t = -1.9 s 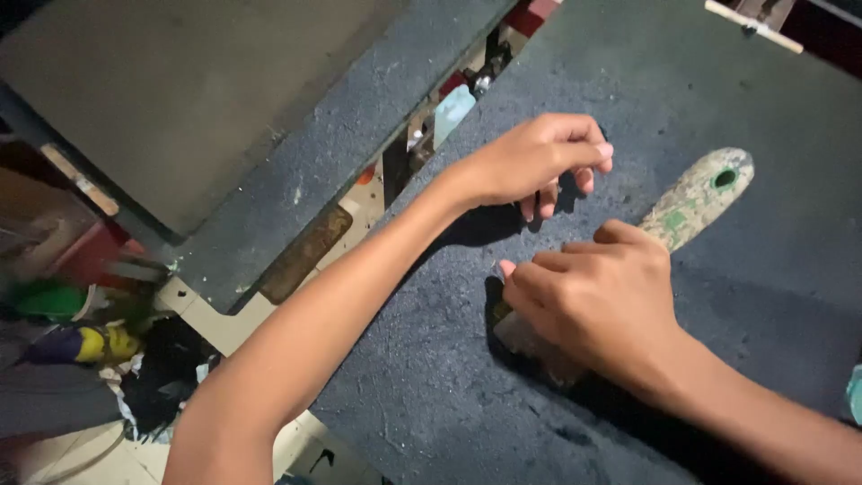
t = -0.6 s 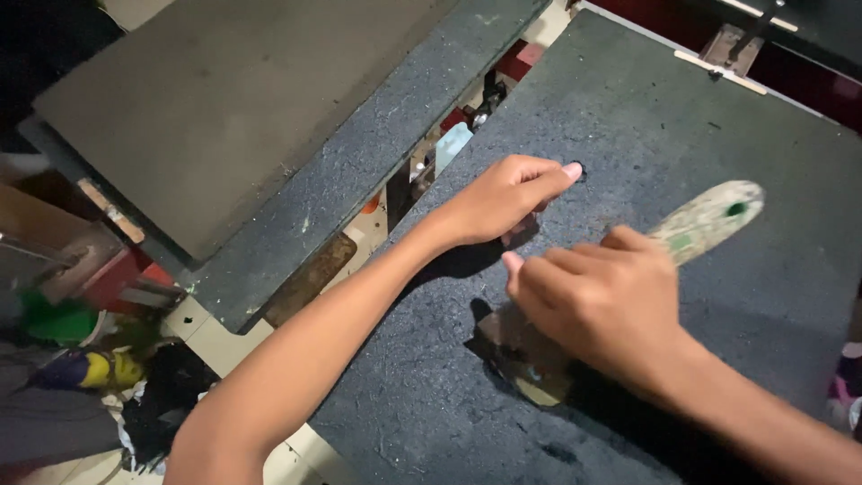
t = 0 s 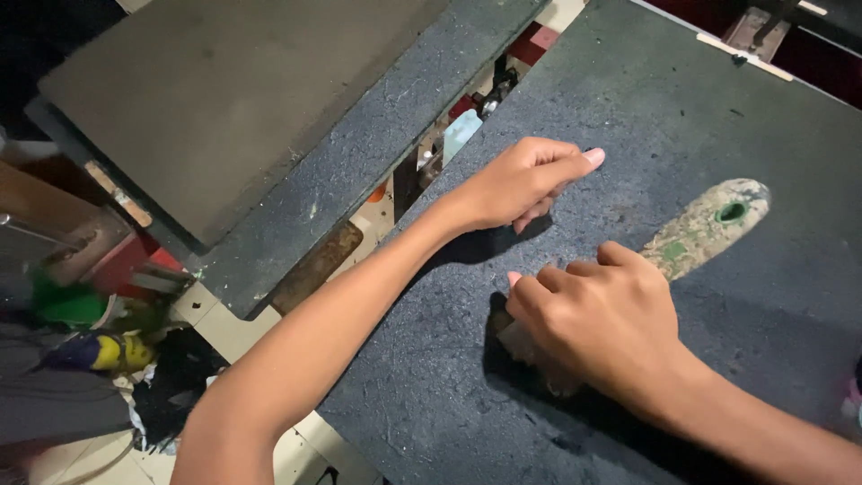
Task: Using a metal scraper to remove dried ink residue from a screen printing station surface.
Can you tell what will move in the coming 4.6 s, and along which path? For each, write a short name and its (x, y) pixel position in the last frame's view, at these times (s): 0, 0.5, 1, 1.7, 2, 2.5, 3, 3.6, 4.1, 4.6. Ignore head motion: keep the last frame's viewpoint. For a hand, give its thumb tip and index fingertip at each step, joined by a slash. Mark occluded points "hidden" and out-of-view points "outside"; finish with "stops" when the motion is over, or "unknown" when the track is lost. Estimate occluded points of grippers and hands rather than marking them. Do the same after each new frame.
metal scraper with paint-stained handle: (633, 280) (619, 280) (608, 295) (621, 288) (653, 302) (813, 290) (757, 351) (649, 363) (674, 367) (666, 368)
left hand: (601, 157)/(546, 184) (585, 135)/(542, 161) (591, 138)/(540, 160) (586, 146)/(535, 170) (594, 169)/(541, 179) (484, 310)/(528, 322) (498, 340)/(486, 360) (500, 341)/(503, 360) (504, 338)/(494, 366) (504, 336)/(490, 366)
right hand: (509, 273)/(556, 316) (505, 272)/(551, 315) (512, 274)/(549, 315) (500, 283)/(552, 323) (503, 291)/(568, 343) (673, 249)/(747, 258) (628, 351)/(649, 312) (559, 352)/(557, 289) (586, 363)/(573, 304) (569, 363)/(564, 308)

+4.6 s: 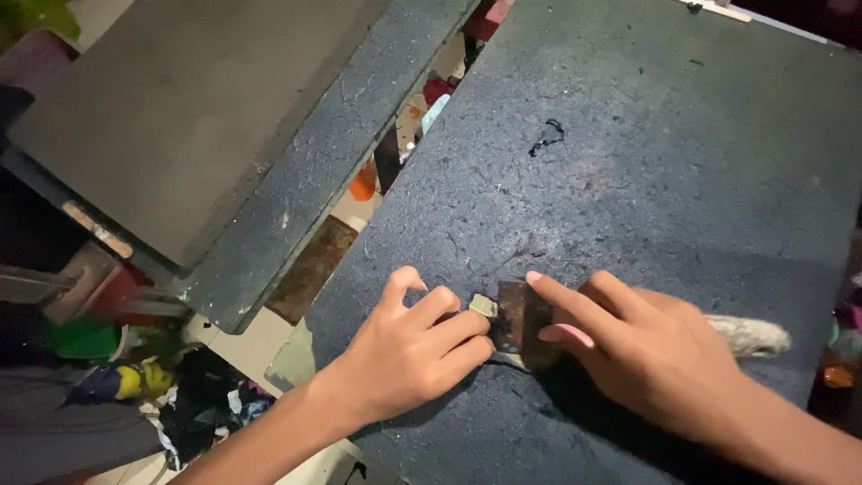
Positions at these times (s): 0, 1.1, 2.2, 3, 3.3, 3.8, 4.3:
metal scraper with paint-stained handle: (641, 329) (714, 287) (628, 333) (643, 334) (672, 326) (678, 332) (660, 335)
left hand: (476, 318)/(467, 349) (509, 380)/(523, 328) (501, 351)/(476, 378) (497, 359)/(472, 383) (498, 356)/(470, 383) (495, 351)/(466, 380) (502, 369)/(468, 376)
right hand: (550, 336)/(538, 282) (612, 294)/(593, 216) (542, 329)/(527, 282) (547, 341)/(530, 290) (558, 334)/(542, 285) (572, 356)/(546, 301) (559, 348)/(538, 295)

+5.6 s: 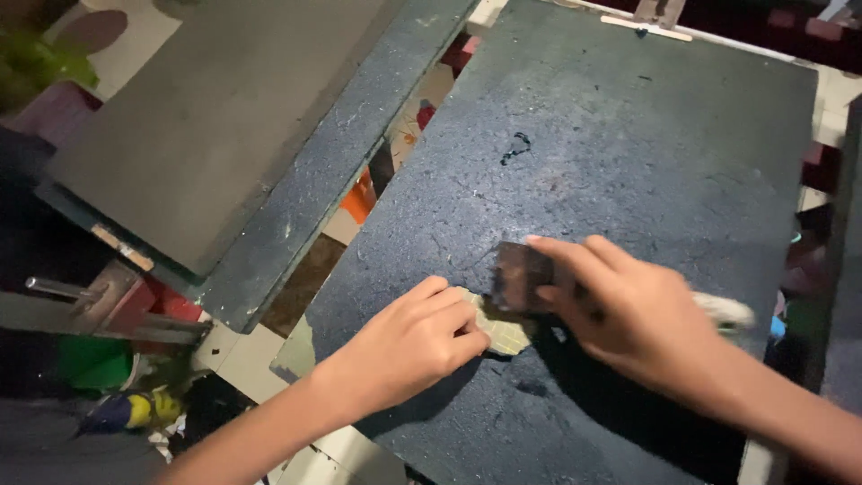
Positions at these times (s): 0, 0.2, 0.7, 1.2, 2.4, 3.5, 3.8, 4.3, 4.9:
metal scraper with paint-stained handle: (620, 296) (575, 306) (600, 325) (591, 313) (681, 303) (541, 234) (545, 239) (550, 254) (555, 246)
peeled dark strip of dried ink: (498, 356) (498, 356) (498, 356) (498, 356) hidden hidden hidden hidden (481, 367)
left hand: (466, 319)/(456, 346) (470, 328)/(454, 349) (476, 331)/(452, 350) (467, 322)/(464, 337) (494, 362)/(493, 332) (498, 342)/(469, 359) (497, 353)/(468, 360) (478, 348)/(464, 359) (468, 359)/(471, 355)
right hand: (546, 300)/(536, 244) (515, 300)/(498, 252) (533, 334)/(513, 281) (521, 319)/(499, 268) (605, 339)/(573, 245) (445, 280)/(496, 288) (443, 279)/(504, 288) (445, 278)/(495, 287) (461, 279)/(499, 293)

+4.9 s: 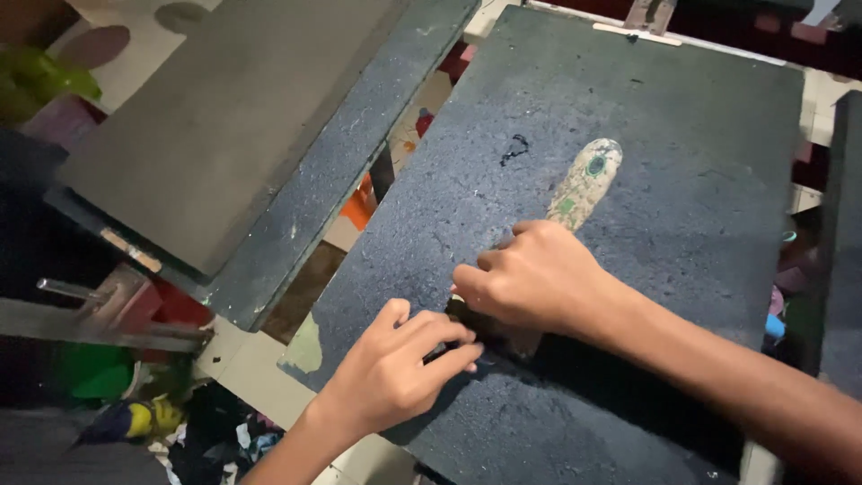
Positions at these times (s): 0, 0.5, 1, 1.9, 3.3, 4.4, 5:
metal scraper with paint-stained handle: (555, 242) (547, 245) (600, 212) (616, 312) (558, 350) (565, 353) (574, 327)
peeled dark strip of dried ink: (485, 361) (472, 351) (465, 344) (466, 343) (453, 339) stops
left hand: (472, 352)/(475, 349) (439, 332)/(489, 322) (453, 317)/(465, 309) (453, 295)/(428, 316) (445, 297)/(421, 318) (436, 293)/(414, 316) (437, 294)/(415, 316)
right hand: (464, 276)/(501, 289) (466, 272)/(493, 291) (512, 253)/(532, 240) (511, 326)/(523, 288) (490, 338)/(503, 272) (506, 352)/(497, 282) (515, 325)/(504, 255)

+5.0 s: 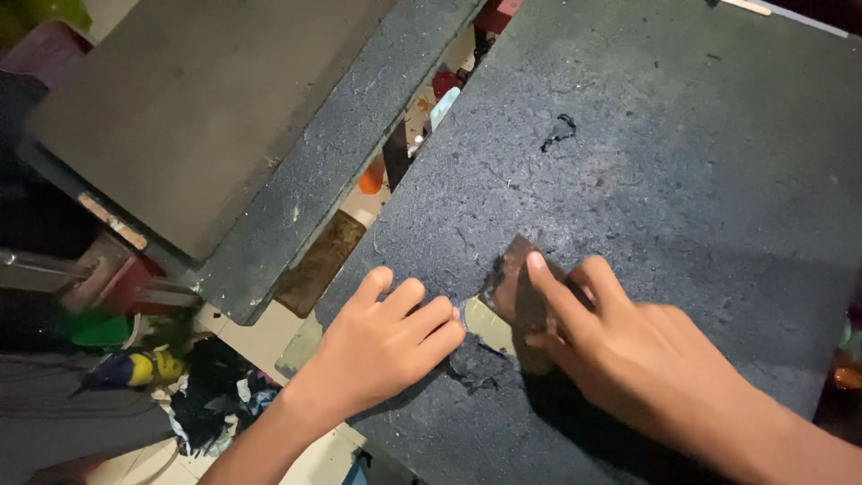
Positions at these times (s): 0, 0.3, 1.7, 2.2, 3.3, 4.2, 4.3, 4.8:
metal scraper with paint-stained handle: (613, 357) (592, 378) (664, 370) (737, 288) (768, 307) (762, 305) (769, 312) (758, 320)
peeled dark strip of dried ink: (471, 366) (466, 370) (441, 366) (442, 305) (434, 303) (420, 296) (419, 295) hidden
left hand: (459, 310)/(432, 335) (456, 309)/(427, 342) (429, 356)/(449, 330) (483, 310)/(469, 295) (469, 306)/(414, 318) (454, 306)/(402, 307) (450, 306)/(402, 303) (343, 317)/(325, 326)
right hand: (542, 344)/(536, 264) (521, 370)/(517, 290) (605, 391)/(559, 298) (692, 310)/(626, 264) (749, 329)/(657, 274) (739, 324)/(660, 276) (739, 328)/(660, 281) (725, 332)/(653, 290)

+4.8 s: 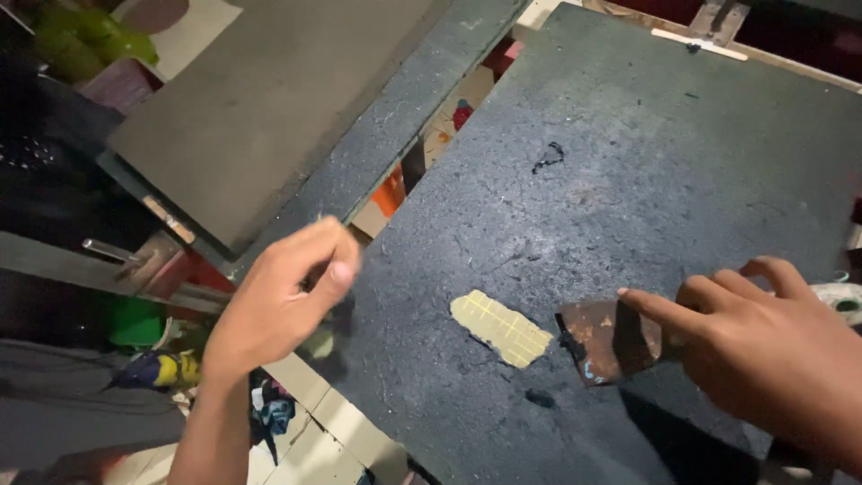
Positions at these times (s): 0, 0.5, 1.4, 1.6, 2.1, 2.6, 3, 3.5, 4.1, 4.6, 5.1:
metal scraper with paint-stained handle: (721, 323) (720, 339) (718, 346) (717, 348) (737, 355) (766, 337) (668, 289) (548, 247) (525, 247) (527, 251) (515, 250)
left hand: (345, 266)/(333, 288) (534, 120)/(502, 160) (571, 171)/(552, 158) (566, 173)/(548, 167) (567, 129)/(580, 135) (646, 95)/(711, 54) (649, 102)/(688, 91) (622, 80)/(667, 85) (577, 151)/(582, 155) (584, 198)/(578, 204) (554, 208)/(528, 225)
right hand: (692, 335)/(628, 295) (696, 350)/(629, 300) (700, 346)/(630, 308) (695, 347)/(631, 313) (712, 359)/(638, 307) (714, 358)/(659, 298) (688, 321)/(593, 282) (592, 279)/(499, 269) (584, 263)/(613, 224) (527, 308)/(553, 300) (532, 318)/(541, 303)

